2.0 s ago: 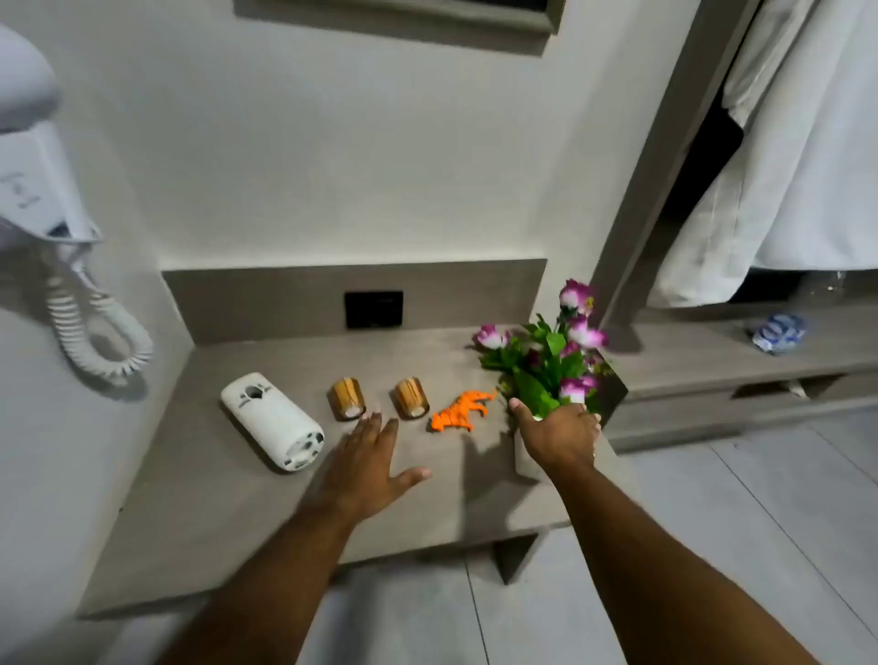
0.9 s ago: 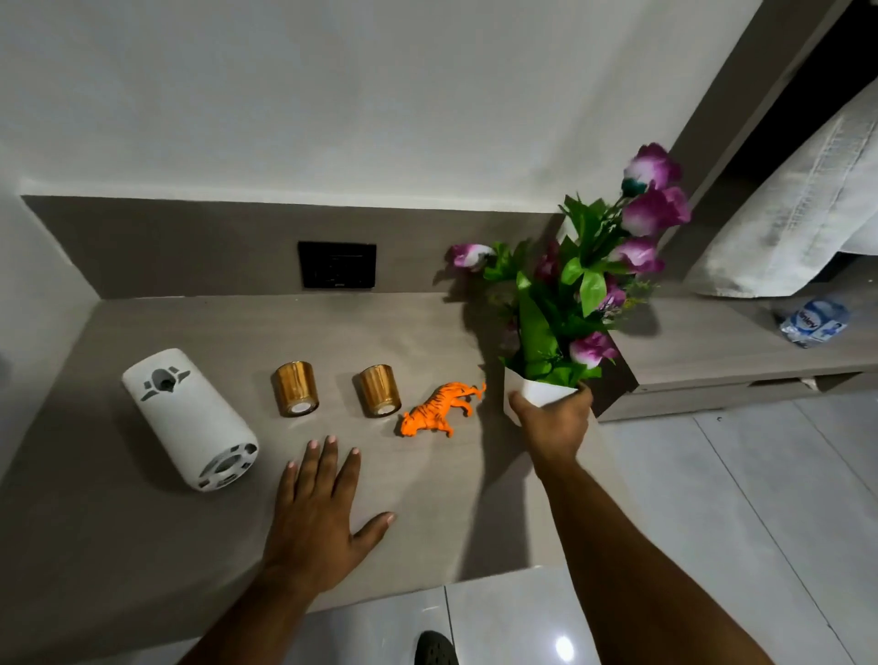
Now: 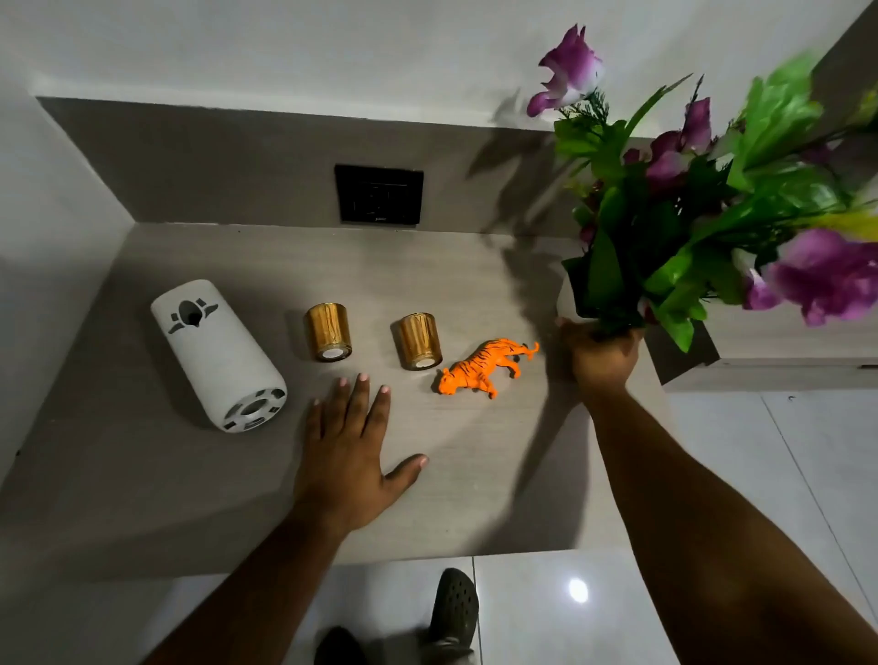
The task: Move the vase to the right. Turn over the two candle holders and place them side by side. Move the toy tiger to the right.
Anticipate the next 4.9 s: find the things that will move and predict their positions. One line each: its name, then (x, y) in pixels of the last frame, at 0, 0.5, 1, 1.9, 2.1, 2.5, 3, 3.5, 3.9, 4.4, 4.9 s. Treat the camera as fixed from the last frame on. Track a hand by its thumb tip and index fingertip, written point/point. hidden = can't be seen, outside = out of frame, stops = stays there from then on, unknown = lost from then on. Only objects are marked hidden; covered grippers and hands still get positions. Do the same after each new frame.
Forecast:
gold candle holder: (329, 332) (332, 316) (340, 304) (332, 289) stops
gold candle holder: (420, 340) (414, 331) (421, 292) stops
orange toy tiger: (483, 366) (483, 366) (483, 366) (454, 381) (489, 367) (484, 336) (498, 345) stops
white cylinder air freshener: (218, 355) (218, 355) (218, 355) (218, 355) (218, 355) (218, 355) (218, 355) (218, 355) (218, 355) (216, 344) (206, 313)
left hand: (421, 453)/(382, 389) (371, 348)/(343, 318) (360, 300)/(322, 272) (408, 372)/(368, 306) (407, 411)/(376, 354) (406, 410)/(376, 355) (406, 411)/(378, 359) (406, 411)/(377, 362) (391, 448)/(367, 394) (262, 368)/(191, 342) (253, 309)/(205, 309)
right hand: (562, 320)/(611, 317) (405, 328)/(425, 328) (399, 292)/(431, 290) (432, 324)/(477, 326) (464, 356)/(476, 343) (493, 349)/(500, 343) (492, 322)/(491, 348) (524, 325)/(515, 360) (407, 463)/(449, 419) (362, 436)/(403, 376) (359, 422)/(399, 364)

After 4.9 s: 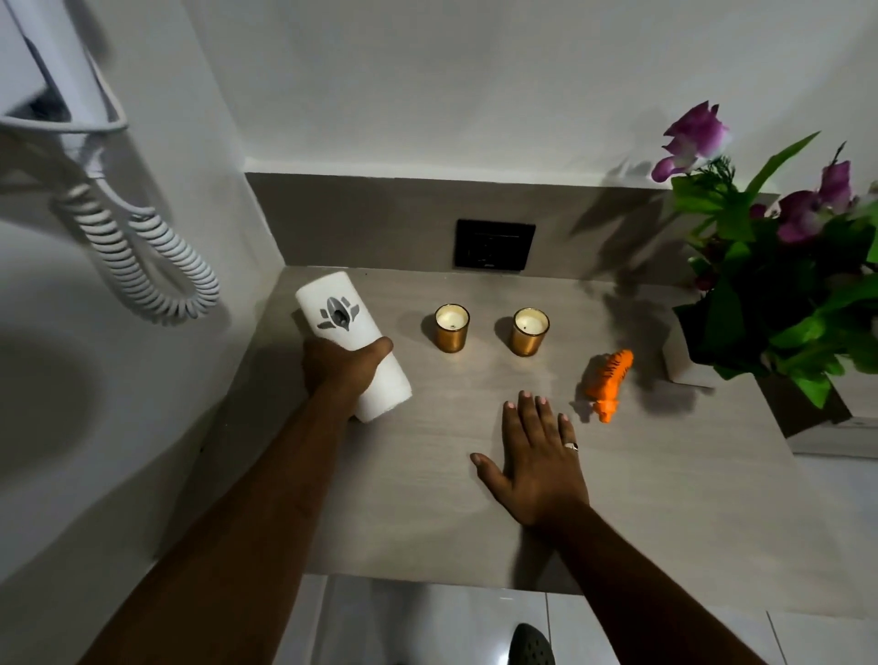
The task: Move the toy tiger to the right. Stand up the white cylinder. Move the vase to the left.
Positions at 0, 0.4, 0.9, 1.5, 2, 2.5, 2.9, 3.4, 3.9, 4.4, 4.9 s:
white vase with purple flowers: (761, 295) (761, 295) (761, 295) (761, 295) (767, 274) (752, 253) (750, 255) (742, 261) stops
orange toy tiger: (610, 384) (610, 384) (610, 384) (610, 384) (610, 384) (610, 384) (610, 384) (608, 382) (614, 337) stops
white cylinder air freshener: (353, 343) (339, 298) (331, 301) stops
left hand: (396, 341)/(349, 340) (381, 323)/(314, 290) (379, 373)/(320, 362) (493, 467)/(458, 408) (491, 470)/(456, 418) (491, 467)/(456, 418) (491, 467)/(456, 421) (494, 466)/(456, 418) (493, 464)/(458, 411) (476, 410)/(434, 372) (473, 330)/(444, 307)
right hand: (478, 449)/(510, 398) (473, 435)/(508, 384) (475, 435)/(509, 387) (662, 454)/(694, 443) (669, 346)/(701, 352) (668, 328)/(697, 332) (670, 328)/(713, 320) (608, 363)/(619, 376) (622, 313)/(604, 348) (527, 348)/(565, 328) (512, 328)/(543, 311)

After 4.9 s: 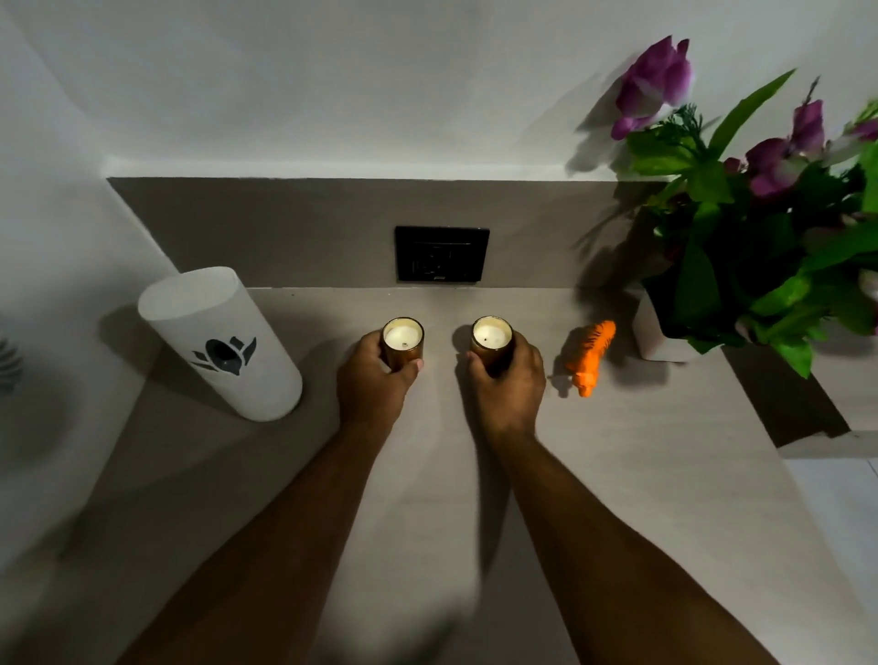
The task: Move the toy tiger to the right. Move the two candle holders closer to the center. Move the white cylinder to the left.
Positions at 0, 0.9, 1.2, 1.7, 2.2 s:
gold candle holder: (402, 343) (391, 313) stops
gold candle holder: (491, 343) (481, 313) stops
white cylinder air freshener: (222, 346) (222, 346) (222, 346) (224, 335) (189, 271)
left hand: (422, 361)/(387, 334) (401, 443)/(367, 391) (390, 492)/(355, 439) (304, 374)/(234, 371) (263, 317)/(198, 315)
right hand: (468, 355)/(505, 331) (428, 436)/(483, 373) (420, 466)/(469, 400) (416, 464)/(467, 396) (410, 450)/(462, 382)

